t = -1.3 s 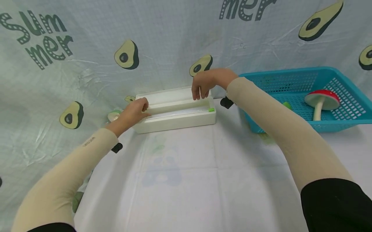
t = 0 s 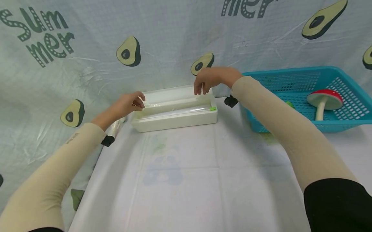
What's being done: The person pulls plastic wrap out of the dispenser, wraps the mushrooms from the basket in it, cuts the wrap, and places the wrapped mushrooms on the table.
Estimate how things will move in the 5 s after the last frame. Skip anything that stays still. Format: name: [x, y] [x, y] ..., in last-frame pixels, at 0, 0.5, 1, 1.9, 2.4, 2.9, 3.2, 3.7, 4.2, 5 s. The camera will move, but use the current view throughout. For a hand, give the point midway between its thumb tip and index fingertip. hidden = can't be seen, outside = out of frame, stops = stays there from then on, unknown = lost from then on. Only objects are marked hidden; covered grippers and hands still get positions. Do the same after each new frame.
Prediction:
clear plastic wrap: [172, 104] [170, 103] [168, 99] [168, 88] [168, 88] [169, 96] [170, 103] [171, 107] [175, 119] [179, 132]
left hand: [141, 107] [135, 101] [131, 93] [124, 83] [123, 87] [122, 102] [122, 111] [122, 116] [130, 138] [148, 155]
right hand: [198, 94] [197, 90] [198, 84] [198, 69] [198, 70] [201, 84] [203, 92] [205, 96] [209, 121] [212, 143]

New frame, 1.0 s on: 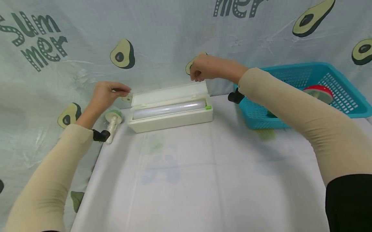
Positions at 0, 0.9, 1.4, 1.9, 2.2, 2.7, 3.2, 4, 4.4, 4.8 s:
clear plastic wrap: [165, 96] [164, 86] [164, 85] [166, 93] [168, 100] [169, 103] [173, 114] [178, 128] [177, 128] [166, 98]
left hand: [127, 92] [120, 82] [120, 86] [120, 101] [121, 110] [122, 115] [130, 136] [148, 152] [146, 148] [120, 100]
right hand: [193, 80] [192, 65] [193, 66] [196, 80] [199, 87] [201, 91] [206, 115] [210, 136] [209, 134] [193, 83]

